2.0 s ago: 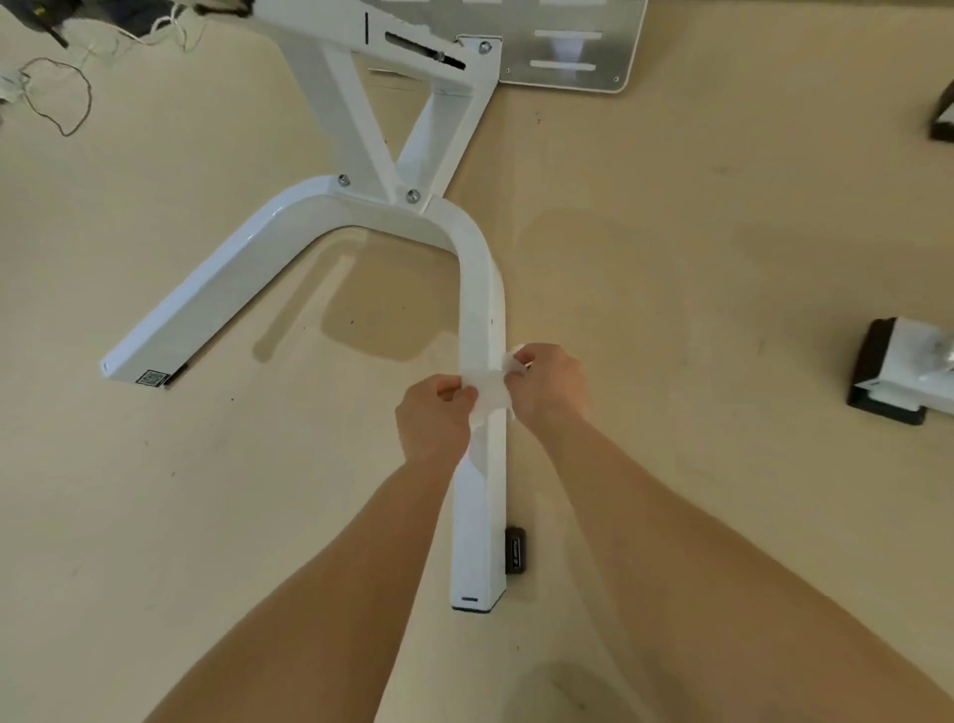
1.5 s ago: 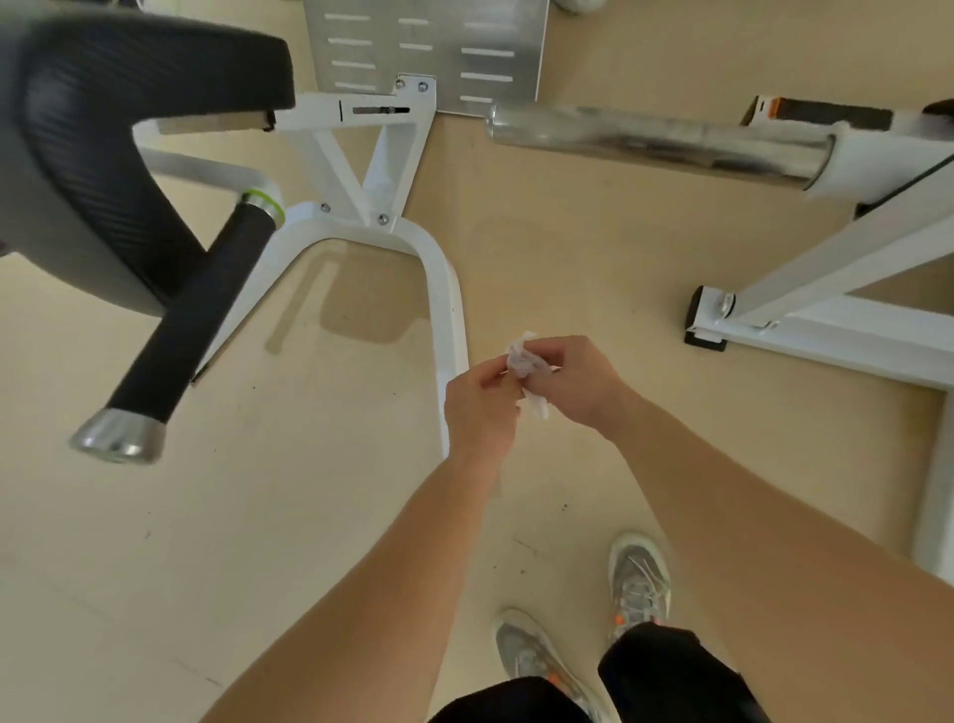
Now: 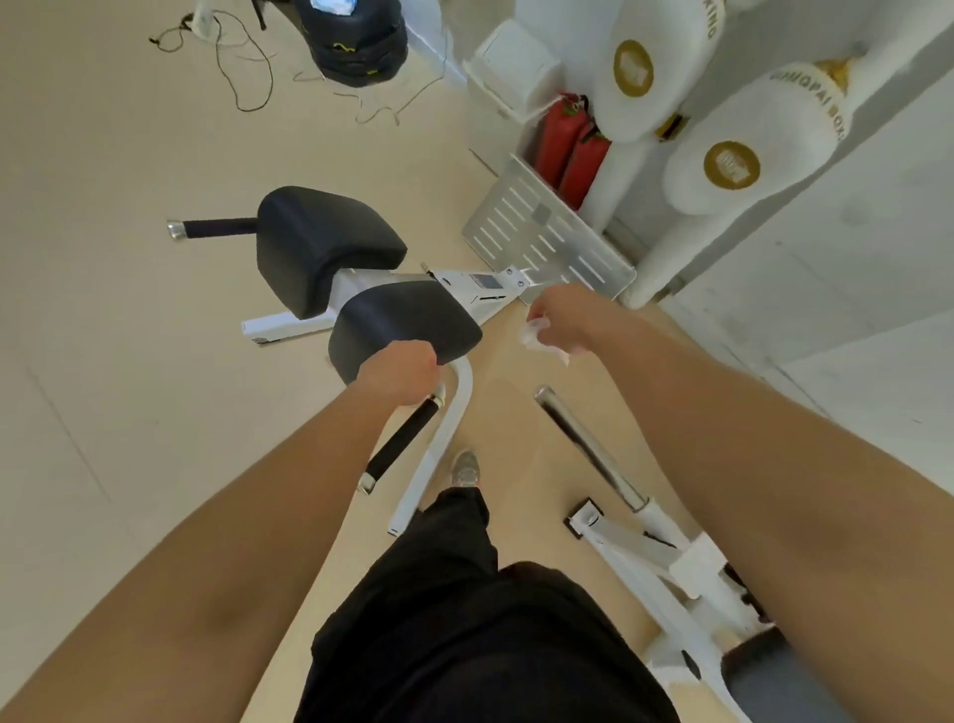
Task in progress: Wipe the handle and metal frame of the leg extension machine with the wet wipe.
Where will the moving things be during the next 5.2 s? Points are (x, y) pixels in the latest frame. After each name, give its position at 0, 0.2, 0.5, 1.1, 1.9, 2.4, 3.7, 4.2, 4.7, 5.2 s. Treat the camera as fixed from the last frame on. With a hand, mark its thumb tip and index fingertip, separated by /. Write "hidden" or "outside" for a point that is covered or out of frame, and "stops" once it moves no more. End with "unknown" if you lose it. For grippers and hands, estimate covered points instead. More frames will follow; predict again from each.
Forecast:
white wet wipe: hidden (522, 276) (510, 217) (558, 188) (584, 185) (617, 244) (483, 361) (463, 370) (469, 388) (463, 379)
left hand: (431, 364)/(428, 372) (412, 305)/(414, 321) (414, 261)/(418, 276) (503, 229)/(506, 242) (539, 246)/(542, 257) (592, 301)/(588, 308) (487, 377)/(480, 375) (482, 382)/(466, 379) (482, 397)/(464, 391) (479, 393)/(460, 384)

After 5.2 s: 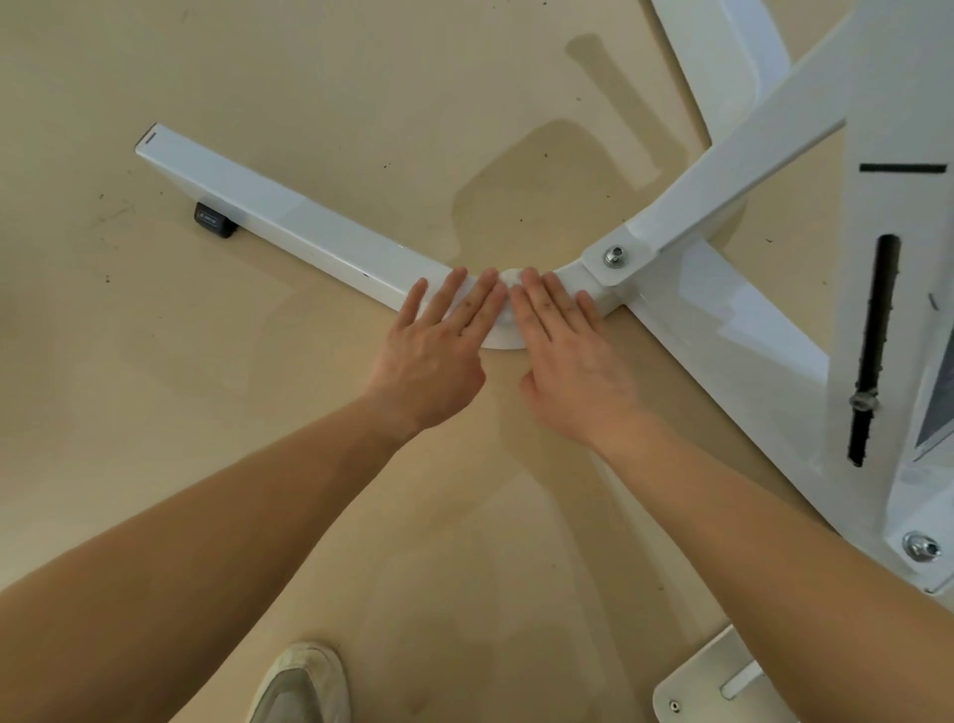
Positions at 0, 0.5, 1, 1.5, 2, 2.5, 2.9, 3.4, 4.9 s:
white wet wipe: (510, 295) (565, 301) (621, 271) (628, 260) (612, 269) (603, 270) (624, 266) (638, 330) (698, 331)
left hand: (469, 354)/(490, 282) (561, 302)/(544, 303) (607, 234)/(626, 237) (609, 238)/(631, 233) (577, 258)/(592, 260) (598, 253)/(592, 256) (601, 266)/(589, 268) (628, 321)/(626, 314) (648, 372)/(682, 325)
right hand: (538, 366)/(522, 285) (594, 316)/(574, 299) (637, 299)/(633, 259) (632, 308)/(635, 246) (637, 296)/(632, 242) (609, 287)/(608, 272) (633, 307)/(625, 273) (642, 347)/(647, 312) (672, 411)/(708, 348)

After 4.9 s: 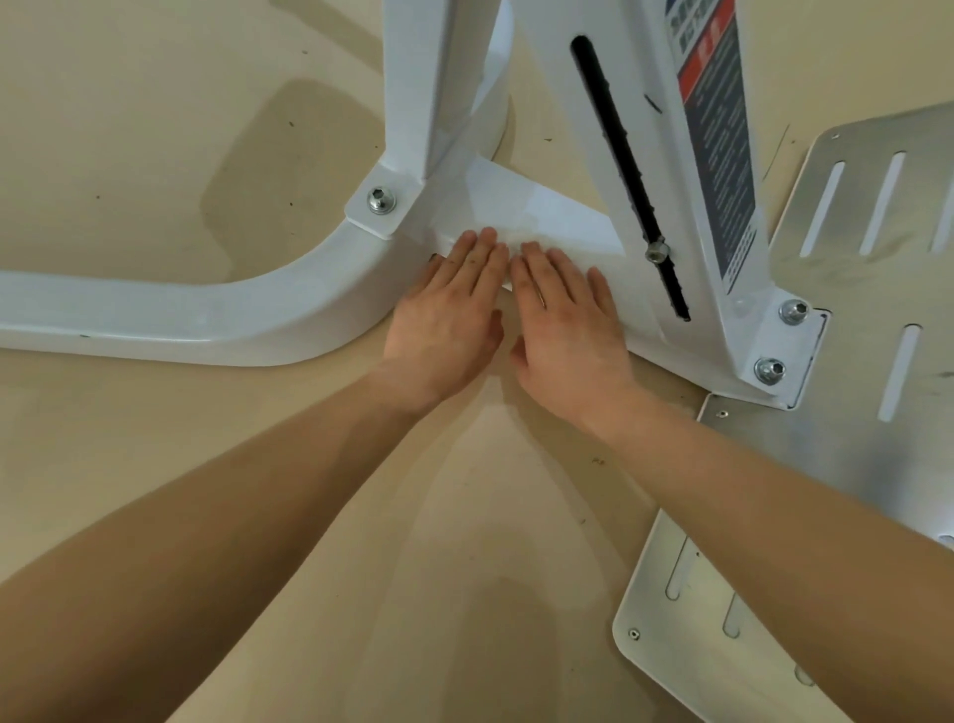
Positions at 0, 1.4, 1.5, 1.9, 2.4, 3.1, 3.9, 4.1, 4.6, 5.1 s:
white wet wipe: (508, 252) (471, 269) (454, 256) (514, 288) (539, 307) (596, 338) (740, 415) (725, 404) (707, 354) (694, 310)
left hand: (482, 314)/(492, 252) (457, 257)/(462, 255) (445, 252)/(464, 255) (508, 282)/(517, 291) (514, 292)/(529, 302) (577, 319)/(581, 326) (743, 393)/(740, 401) (714, 378)/(711, 386) (691, 353)/(685, 343) (672, 298)/(647, 298)
right hand: (519, 344)/(525, 265) (534, 314)/(511, 307) (535, 321)/(511, 315) (552, 329)/(528, 323) (566, 359)/(543, 359) (618, 403)/(608, 412) (816, 410)/(801, 399) (836, 402)/(812, 386) (708, 365)/(710, 334) (736, 318)/(726, 302)

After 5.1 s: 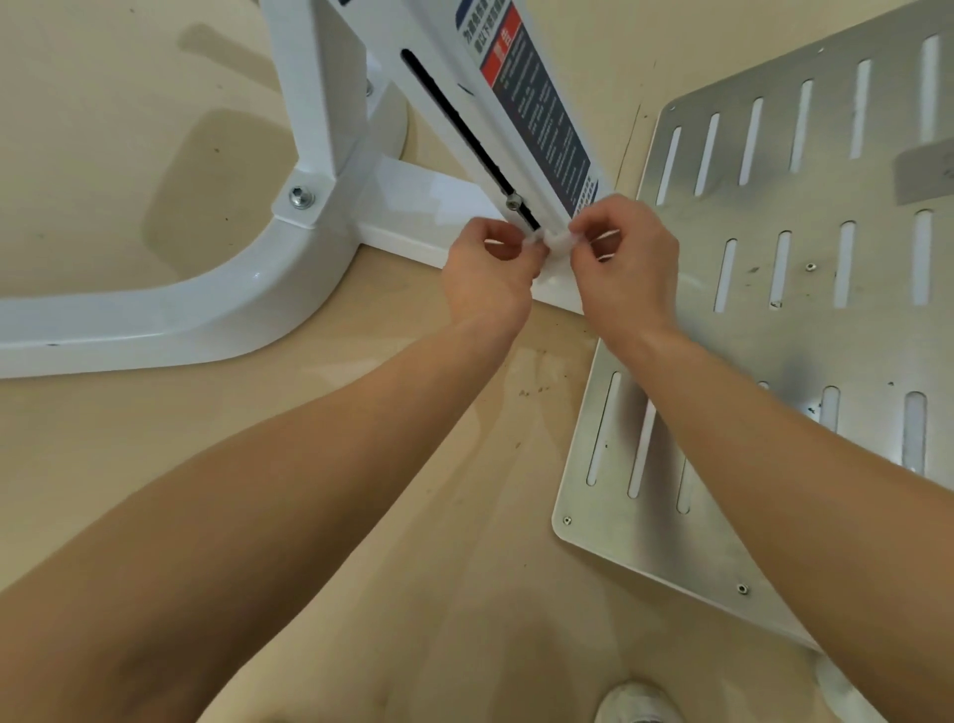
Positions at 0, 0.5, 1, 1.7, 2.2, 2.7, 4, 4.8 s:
white wet wipe: (555, 244) (563, 273) (550, 254) (521, 218) (505, 201) (463, 151) outside outside
left hand: (540, 239)/(522, 242) (549, 266)/(538, 266) (536, 248)/(521, 250) (502, 223)/(491, 221) (491, 200)/(478, 201) (441, 144)/(423, 137) outside outside
right hand: (584, 245)/(570, 232) (576, 265)/(590, 268) (566, 245)/(579, 247) (547, 209)/(554, 217) (527, 186)/(545, 191) (485, 128)/(505, 134) outside outside

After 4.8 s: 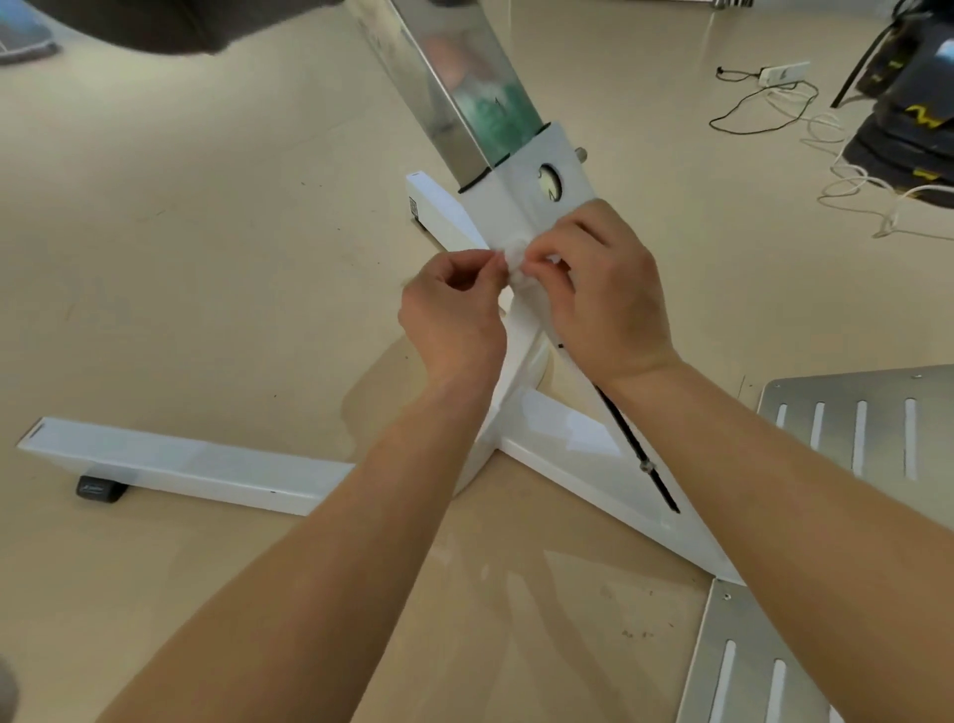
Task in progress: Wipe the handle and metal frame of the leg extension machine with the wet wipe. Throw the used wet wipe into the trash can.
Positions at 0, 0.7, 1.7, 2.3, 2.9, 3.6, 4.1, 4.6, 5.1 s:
white wet wipe: (516, 265) (465, 189) (417, 106) (462, 157) (727, 175) hidden hidden hidden hidden
left hand: (502, 257)/(496, 260) (439, 180)/(438, 175) (417, 128)/(419, 128) (450, 163)/(445, 168) (550, 224)/(616, 163) unknown
right hand: (537, 253)/(543, 263) (479, 165)/(483, 162) (420, 83)/(446, 85) (467, 140)/(484, 141) (705, 167)/(658, 146) unknown

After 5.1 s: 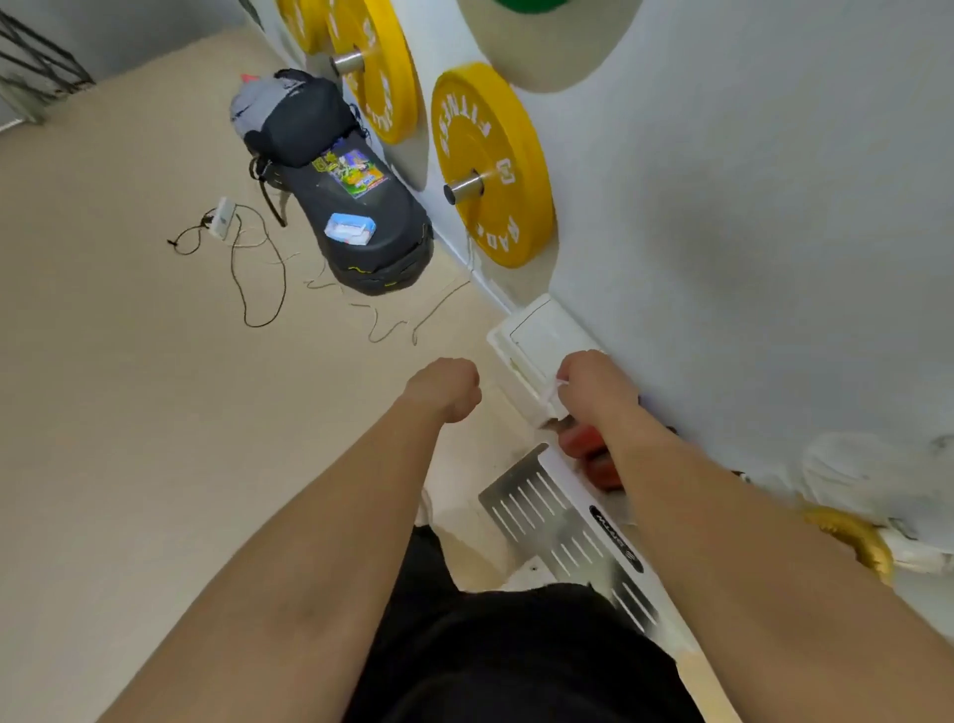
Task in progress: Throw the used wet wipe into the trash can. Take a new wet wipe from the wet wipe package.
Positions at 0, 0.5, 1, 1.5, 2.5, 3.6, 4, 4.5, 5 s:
white wet wipe: (559, 391) (543, 377) (533, 368) (532, 380) hidden hidden hidden hidden hidden
left hand: (467, 387)/(466, 388) (475, 299)/(482, 296) (496, 333)/(499, 336) (522, 350)/(532, 344) (463, 327)/(473, 318) (321, 230)/(322, 225) (352, 233)/(352, 216) (349, 209)/(349, 213) (353, 223)/(355, 218)
right hand: (578, 381)/(563, 375) (565, 335)/(561, 332) (543, 372)/(541, 364) (541, 391)/(538, 382) (488, 349)/(492, 343) (349, 228)/(357, 225) (358, 236)/(370, 227) (357, 235)/(369, 226) (361, 229)/(366, 226)

